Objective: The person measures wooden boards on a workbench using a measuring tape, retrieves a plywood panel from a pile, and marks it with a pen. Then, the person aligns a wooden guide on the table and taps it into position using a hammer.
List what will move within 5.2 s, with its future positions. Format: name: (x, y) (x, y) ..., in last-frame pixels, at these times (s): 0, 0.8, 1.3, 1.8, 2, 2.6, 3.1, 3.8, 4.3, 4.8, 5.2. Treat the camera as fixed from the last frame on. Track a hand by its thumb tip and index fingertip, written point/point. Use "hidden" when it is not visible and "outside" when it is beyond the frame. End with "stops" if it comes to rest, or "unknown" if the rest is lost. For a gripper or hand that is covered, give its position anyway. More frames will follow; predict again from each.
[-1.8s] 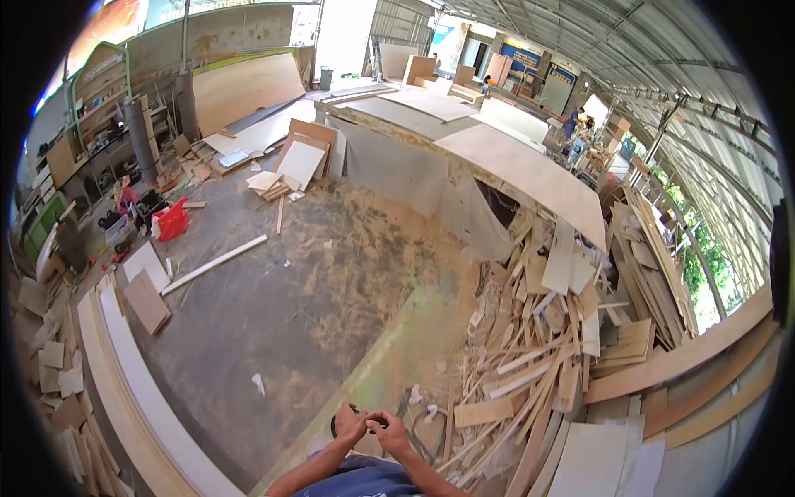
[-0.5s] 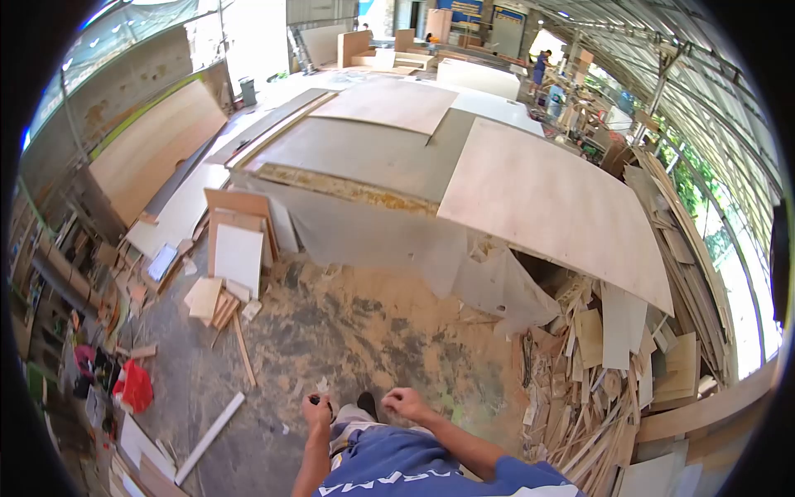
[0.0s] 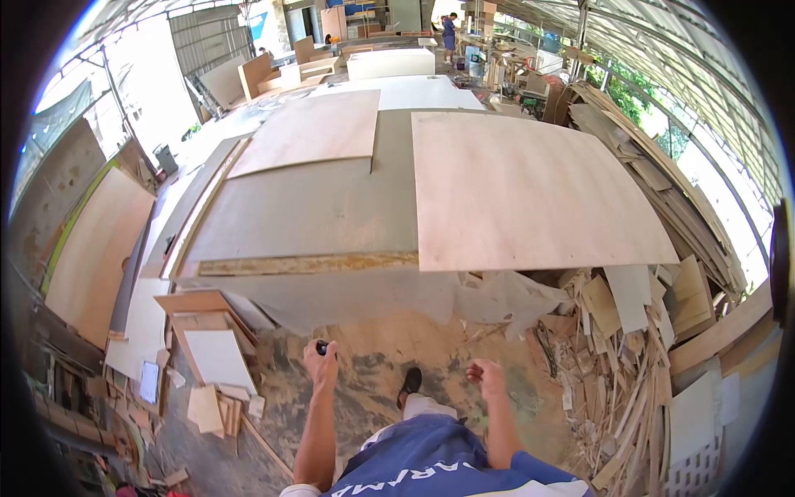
black tape measure: (322, 348) (279, 245) (277, 234) stops
thin plywood sheet with chipped corner: (528, 193) (521, 197) (507, 212) (504, 218) (511, 222) (534, 222) (544, 217) (535, 227) (551, 250) (546, 223) (544, 218)
left hand: (333, 346)/(323, 346) (285, 249)/(280, 242) (292, 238)/(284, 227) (380, 279)/(371, 280) (372, 284)/(358, 283) (511, 304)/(509, 268) (548, 294)/(539, 262) (504, 310)/(495, 308) (526, 300)/(508, 301) (502, 225)/(484, 230) (543, 240)/(529, 224)
right hand: (480, 359)/(476, 363) (484, 269)/(485, 270) (448, 288)/(451, 288) (451, 295)/(445, 297) (512, 305)/(504, 308) (594, 310)/(585, 312) (639, 304)/(631, 306) (655, 305)/(651, 309) (660, 347)/(653, 349) (628, 337)/(620, 335) (567, 285)/(559, 284)

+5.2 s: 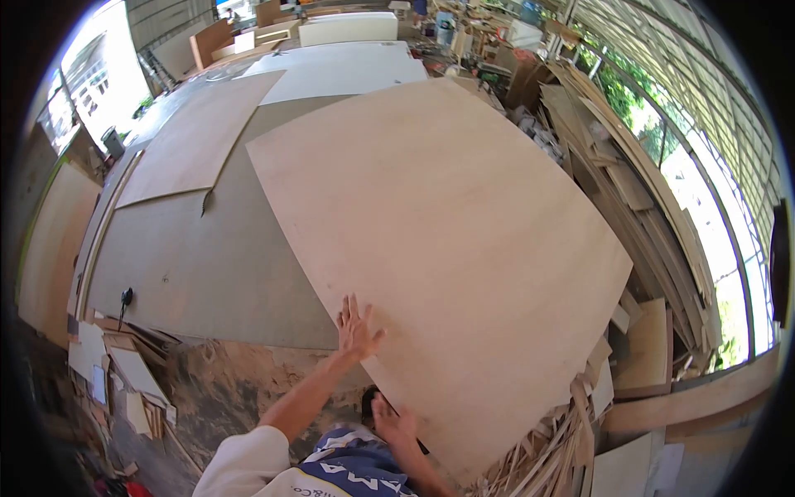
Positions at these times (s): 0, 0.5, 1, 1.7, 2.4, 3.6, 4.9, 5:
black tape measure: (127, 297) (127, 297) (127, 297) (127, 297) (127, 297) (110, 376) (101, 395) (101, 395)
thin plywood sheet with chipped corner: (441, 255) (440, 256) (438, 274) (356, 134) stops
left hand: (377, 330)/(363, 304) (392, 425)/(392, 429) (359, 412)/(358, 412) (255, 463)/(254, 462) outside (127, 445)/(131, 447) stops
right hand: (398, 401)/(390, 395) (508, 423)/(509, 421) (460, 423)/(464, 415) (301, 414)/(294, 420) (159, 329)/(163, 322) (109, 372)/(117, 370) (101, 395)/(107, 390) (101, 395)/(107, 391)

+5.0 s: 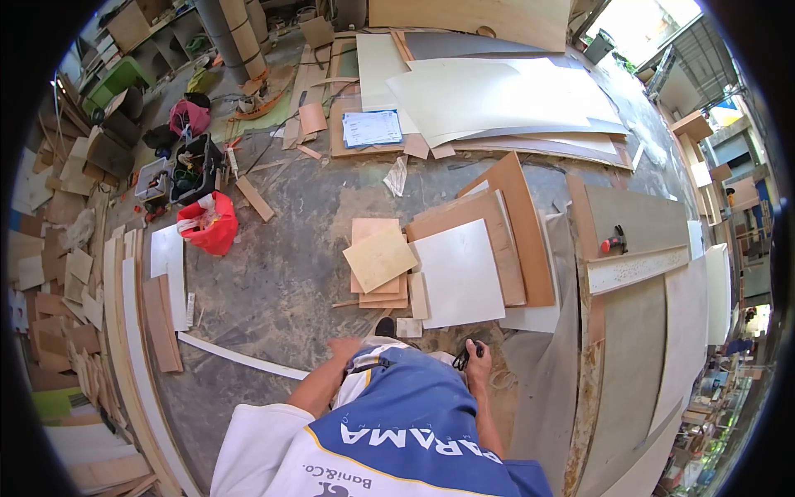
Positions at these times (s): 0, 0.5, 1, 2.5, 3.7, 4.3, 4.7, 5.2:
black tape measure: (476, 352) (475, 352) (468, 343) (350, 327) (345, 333) stops
left hand: (357, 348)/(350, 344) (339, 332)/(337, 327) (443, 316)/(439, 328) (349, 315)/(354, 319) (351, 335)/(350, 339) stops
right hand: (470, 342)/(476, 343) (465, 346)/(473, 342) (450, 355)/(467, 332) unknown

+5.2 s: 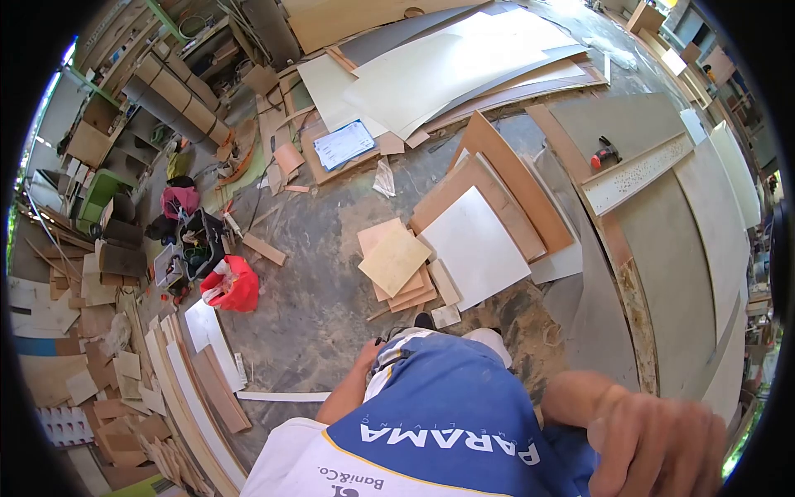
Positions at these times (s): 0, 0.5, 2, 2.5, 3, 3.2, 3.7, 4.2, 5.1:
black tape measure: (379, 343) (380, 344) (579, 331) (643, 377) (673, 322) (679, 293) (681, 290) (681, 291) hidden
thick pinkish plywood panel: (718, 230) (718, 230) (718, 230) (718, 230) (718, 230) (718, 230) (717, 231) (721, 222) (728, 286)
left hand: (384, 342)/(383, 348) (386, 345)/(384, 351) (586, 329)/(580, 329) (647, 374)/(643, 364) (677, 332)/(670, 327) (683, 302)/(677, 295) (685, 297)/(681, 289) (685, 297)/(682, 288) (657, 313)/(659, 303)

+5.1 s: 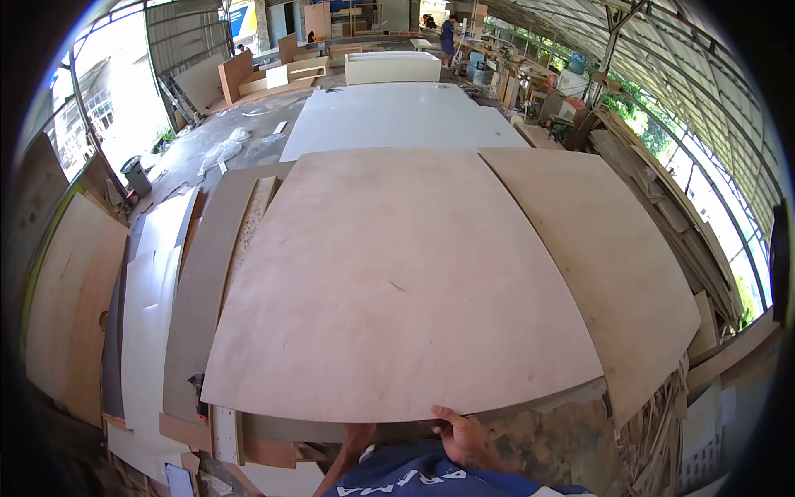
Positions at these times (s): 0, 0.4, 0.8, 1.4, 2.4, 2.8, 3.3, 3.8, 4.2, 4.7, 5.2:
thick pinkish plywood panel: (397, 273) (420, 285) (417, 291) (408, 333) (608, 458) outside hidden hidden hidden hidden hidden
left hand: (378, 411)/(370, 399) (380, 423)/(375, 414) (380, 433)/(383, 434) (383, 492)/(382, 487) outside outside outside unknown
right hand: (438, 409)/(440, 405) (467, 422)/(462, 420) (504, 457)/(495, 459) (567, 312)/(571, 321) outside unknown

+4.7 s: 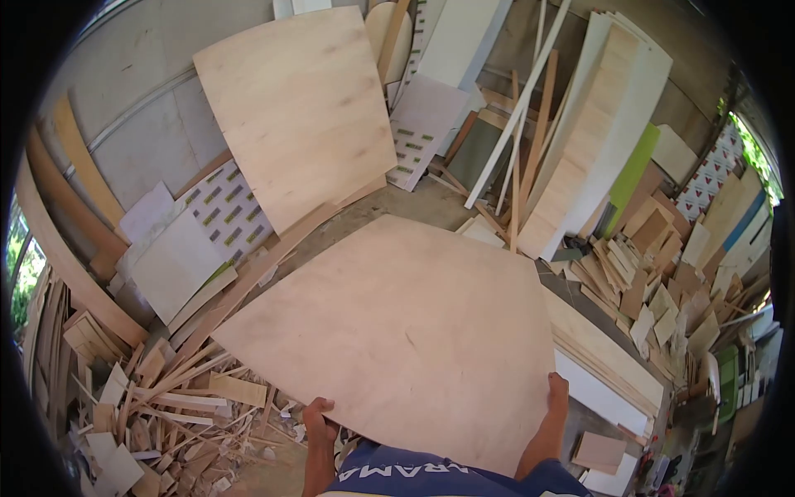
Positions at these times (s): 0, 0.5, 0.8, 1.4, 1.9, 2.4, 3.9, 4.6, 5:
thick pinkish plywood panel: (404, 329) (364, 256) (355, 240) (367, 225) (354, 201) (338, 153) (293, 109) (292, 105) (283, 116)
left hand: (329, 404)/(331, 385) (316, 306)/(314, 299) (329, 294)/(324, 290) (380, 254)/(371, 256) (367, 182)/(354, 190) (319, 117)/(319, 126) (270, 75)/(258, 73) (262, 80)/(252, 75) (302, 151)/(294, 160)
right hand: (552, 377)/(547, 382) (510, 276)/(510, 278) (485, 221)/(488, 228) (439, 178)/(443, 182) (423, 155)/(427, 157) (399, 115)/(403, 121) (357, 71)/(356, 73) (341, 66)/(341, 70) (345, 111)/(345, 113)

